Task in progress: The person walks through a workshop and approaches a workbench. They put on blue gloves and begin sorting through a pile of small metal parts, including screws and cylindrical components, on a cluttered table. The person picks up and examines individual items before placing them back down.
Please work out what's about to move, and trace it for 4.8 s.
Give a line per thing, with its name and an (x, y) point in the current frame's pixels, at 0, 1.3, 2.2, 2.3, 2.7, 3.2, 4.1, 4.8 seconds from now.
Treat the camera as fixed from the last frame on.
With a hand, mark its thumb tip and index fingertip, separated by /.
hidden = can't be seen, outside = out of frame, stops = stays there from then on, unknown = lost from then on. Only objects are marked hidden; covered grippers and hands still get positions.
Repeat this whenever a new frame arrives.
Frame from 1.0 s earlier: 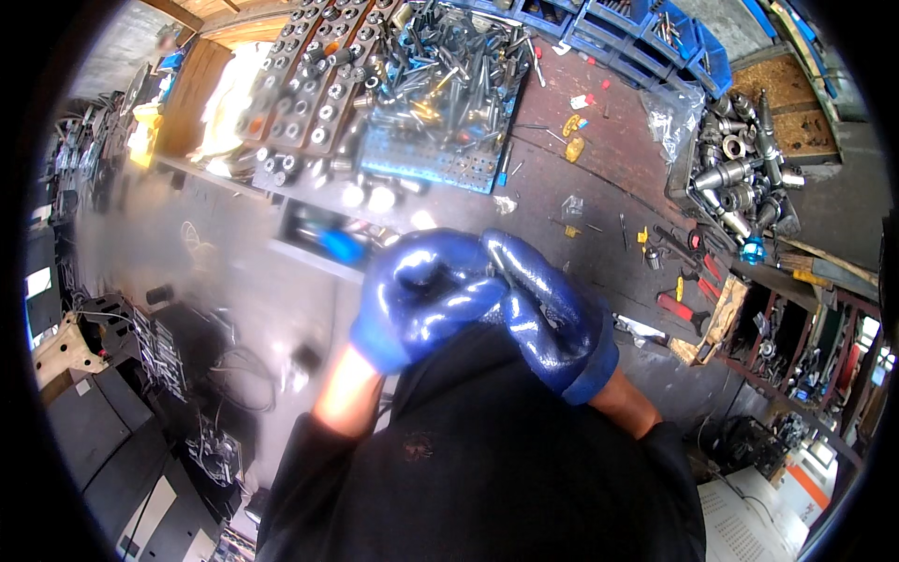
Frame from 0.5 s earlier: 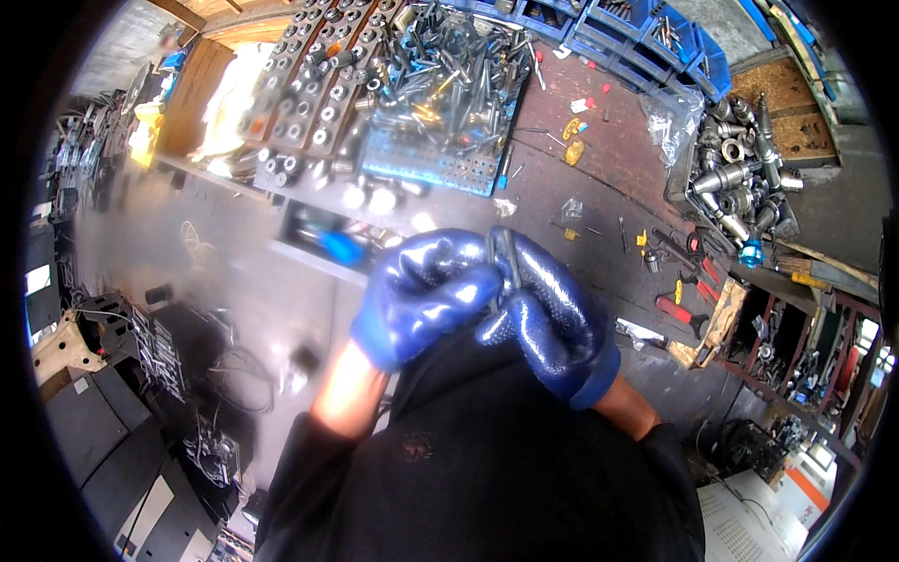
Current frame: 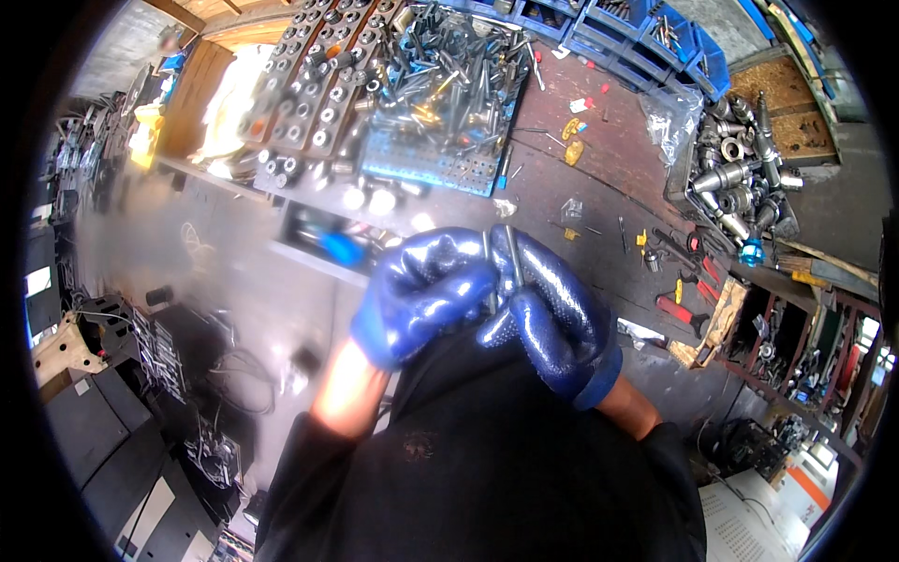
dark steel drill bit: (514, 259) hidden hidden hidden hidden hidden (507, 252) (504, 243)
slim steel cutter bit: (490, 266) (491, 266) hidden hidden hidden hidden (485, 251) (487, 247)
left hand: (474, 281)/(490, 256) (473, 285)/(490, 249) (417, 254)/(436, 224) (412, 259)/(436, 219) (412, 255)/(442, 222) (450, 277)/(444, 219) (486, 282)/(485, 261) (485, 278)/(484, 258)

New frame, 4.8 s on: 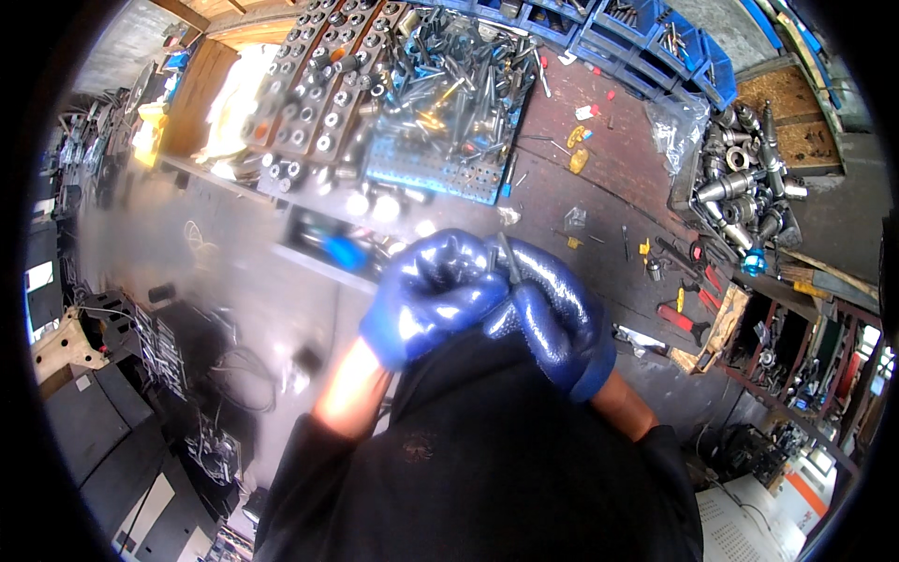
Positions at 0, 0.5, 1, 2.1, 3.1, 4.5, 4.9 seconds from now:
dark steel drill bit: (508, 259) (510, 255) hidden (519, 258) (499, 262) (603, 441) (628, 467)
left hand: (490, 294)/(489, 273) (500, 298)/(510, 278) (501, 270)/(501, 258) (427, 182)/(433, 174) (488, 269)/(502, 244) (611, 441)/(623, 435) (629, 462)/(627, 457)
right hand: (516, 306)/(509, 247) (522, 277)/(516, 264) (509, 278)/(509, 258) (539, 256)/(526, 249) (512, 267)/(508, 258) (613, 452)/(596, 452) (625, 471)/(624, 467)

